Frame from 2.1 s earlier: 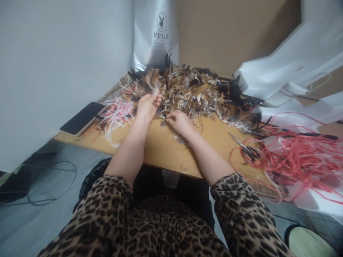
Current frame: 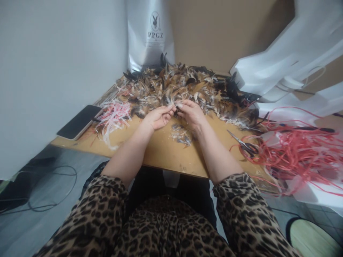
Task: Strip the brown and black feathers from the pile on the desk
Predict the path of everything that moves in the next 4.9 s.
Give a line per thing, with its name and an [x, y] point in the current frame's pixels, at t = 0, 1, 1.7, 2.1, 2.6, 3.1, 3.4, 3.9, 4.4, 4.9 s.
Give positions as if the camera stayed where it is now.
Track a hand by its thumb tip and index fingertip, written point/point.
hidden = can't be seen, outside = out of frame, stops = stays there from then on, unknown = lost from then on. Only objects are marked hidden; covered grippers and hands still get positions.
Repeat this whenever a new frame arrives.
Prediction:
bunch of brown feathers: [170, 96] [171, 96] [170, 97] [167, 96] [149, 82] [151, 82] [164, 92] [170, 96] stops
black feather: hidden hidden hidden hidden [159, 115] [169, 111] [178, 98] [175, 101] hidden hidden
left hand: [173, 107]/[174, 106] [174, 107]/[174, 109] [173, 106]/[173, 109] [171, 104]/[171, 106] [154, 91]/[155, 92] [158, 92]/[158, 94] [169, 101]/[169, 103] [174, 105]/[171, 108] [175, 108]/[175, 110] [178, 108]/[175, 112]
right hand: [178, 104]/[178, 103] [176, 105]/[176, 105] [175, 114]/[176, 115] [175, 115]/[172, 111] [164, 118]/[161, 115] [171, 117]/[172, 118] [178, 104]/[179, 105] [173, 106]/[177, 109] [176, 106]/[183, 109] [175, 105]/[182, 109]

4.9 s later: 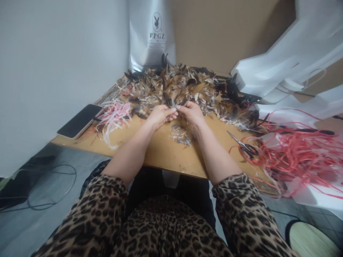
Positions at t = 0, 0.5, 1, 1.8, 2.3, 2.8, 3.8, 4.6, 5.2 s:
bunch of brown feathers: [172, 96] [172, 95] [152, 81] [157, 88] [167, 94] [172, 98] [171, 96] [174, 96] [179, 96]
brown feather: hidden hidden [167, 111] [175, 108] [183, 104] [183, 99] [179, 99] hidden hidden
left hand: [179, 109]/[176, 112] [178, 109]/[176, 113] [162, 92]/[161, 96] [164, 97]/[164, 99] [170, 106]/[171, 106] [175, 111]/[177, 111] [174, 108]/[175, 107] [177, 109]/[177, 113] [181, 109]/[178, 113]
right hand: [176, 106]/[182, 109] [176, 104]/[184, 109] [170, 111]/[171, 110] [180, 109]/[180, 110] [187, 103]/[187, 103] [194, 97]/[192, 100] [180, 105]/[180, 106] [177, 104]/[181, 107] unknown

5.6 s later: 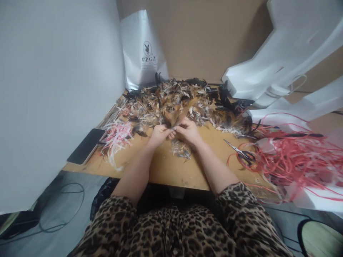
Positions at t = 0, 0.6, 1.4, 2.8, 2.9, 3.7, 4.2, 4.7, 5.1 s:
bunch of brown feathers: [174, 119] [173, 119] [160, 111] [170, 119] stops
dark brown feather: hidden hidden [188, 128] [176, 120] [175, 121] hidden hidden hidden hidden
brown feather: hidden hidden hidden hidden hidden hidden [186, 130] [184, 127] [179, 122]
left hand: [176, 129]/[174, 133] [176, 130]/[174, 134] [165, 120]/[166, 121] [175, 127]/[177, 129] [175, 127]/[177, 129] [177, 128]/[176, 133] [173, 125]/[173, 127] [173, 125]/[173, 127] [175, 127]/[175, 129]
right hand: [173, 128]/[175, 130] [173, 126]/[175, 128] [190, 130]/[189, 131] [176, 124]/[177, 125] [175, 124]/[176, 125] [176, 123]/[180, 126] [190, 132]/[189, 133] [185, 126]/[186, 128] [179, 124]/[181, 125]

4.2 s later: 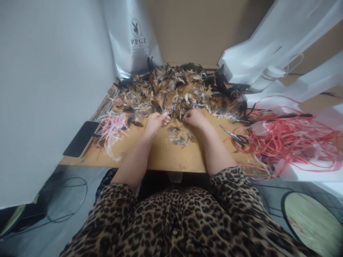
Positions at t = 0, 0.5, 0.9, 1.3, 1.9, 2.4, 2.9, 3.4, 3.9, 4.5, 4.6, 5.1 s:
brown feather: [182, 118] [179, 114] [174, 109] [171, 110] [178, 107] [176, 108] [174, 108] [173, 109] [171, 109] hidden hidden hidden
right hand: [186, 119]/[185, 121] [181, 114]/[181, 116] [174, 111]/[177, 112] [170, 112]/[173, 113] [180, 107]/[183, 109] [182, 107]/[184, 109] [181, 108]/[183, 109] [179, 110]/[181, 111] [175, 113]/[174, 110] [171, 111]/[175, 113] [171, 110]/[175, 113] [170, 112]/[172, 113]

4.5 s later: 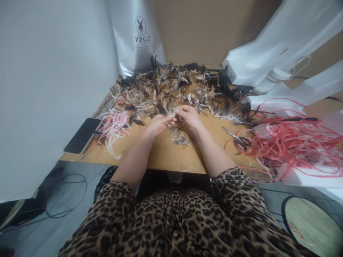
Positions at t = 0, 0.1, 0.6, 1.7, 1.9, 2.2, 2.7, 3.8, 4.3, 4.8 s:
bunch of brown feathers: [168, 106] [168, 106] [167, 106] [166, 105] [167, 106] [168, 107] [172, 109] [169, 103] [171, 104] [169, 95]
red tie string: hidden hidden hidden hidden hidden hidden hidden hidden [119, 127] [136, 112]
left hand: [173, 116]/[175, 118] [173, 116]/[175, 118] [174, 115]/[173, 119] [172, 115]/[172, 116] [173, 115]/[172, 117] [175, 117]/[174, 120] [177, 122]/[176, 127] [171, 114]/[171, 116] [170, 114]/[169, 117] [167, 114]/[167, 114]
right hand: [174, 110]/[178, 113] [174, 109]/[178, 113] [173, 111]/[175, 112] [171, 118]/[170, 114] [171, 117]/[171, 116] [172, 117]/[174, 118] [172, 119]/[178, 120] [175, 109]/[175, 108] [122, 130]/[122, 128] [140, 109]/[144, 113]

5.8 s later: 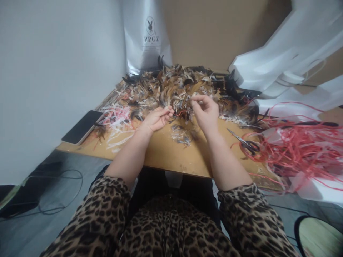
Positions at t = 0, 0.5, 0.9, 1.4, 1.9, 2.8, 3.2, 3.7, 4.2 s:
bunch of brown feathers: [169, 95] [171, 98] [177, 101] [177, 104] [180, 108] [191, 122] [179, 103] [192, 122] [178, 104]
red tie string: [182, 112] [179, 115] [180, 115] [178, 116] [178, 118] [184, 122] [176, 113] [185, 120] [174, 115]
left hand: [169, 109]/[170, 108] [171, 110]/[172, 110] [177, 112]/[176, 114] [176, 114]/[176, 117] [179, 119]/[176, 123] [186, 126]/[181, 130] [176, 112]/[176, 116] [185, 124]/[184, 127] [177, 114]/[175, 118]
right hand: [191, 103]/[190, 100] [183, 113]/[184, 116] [181, 115]/[182, 118] [181, 116]/[181, 117] [182, 114]/[181, 116] [183, 119]/[185, 118] [178, 115]/[177, 118] [186, 116]/[187, 117] [178, 116]/[176, 120]

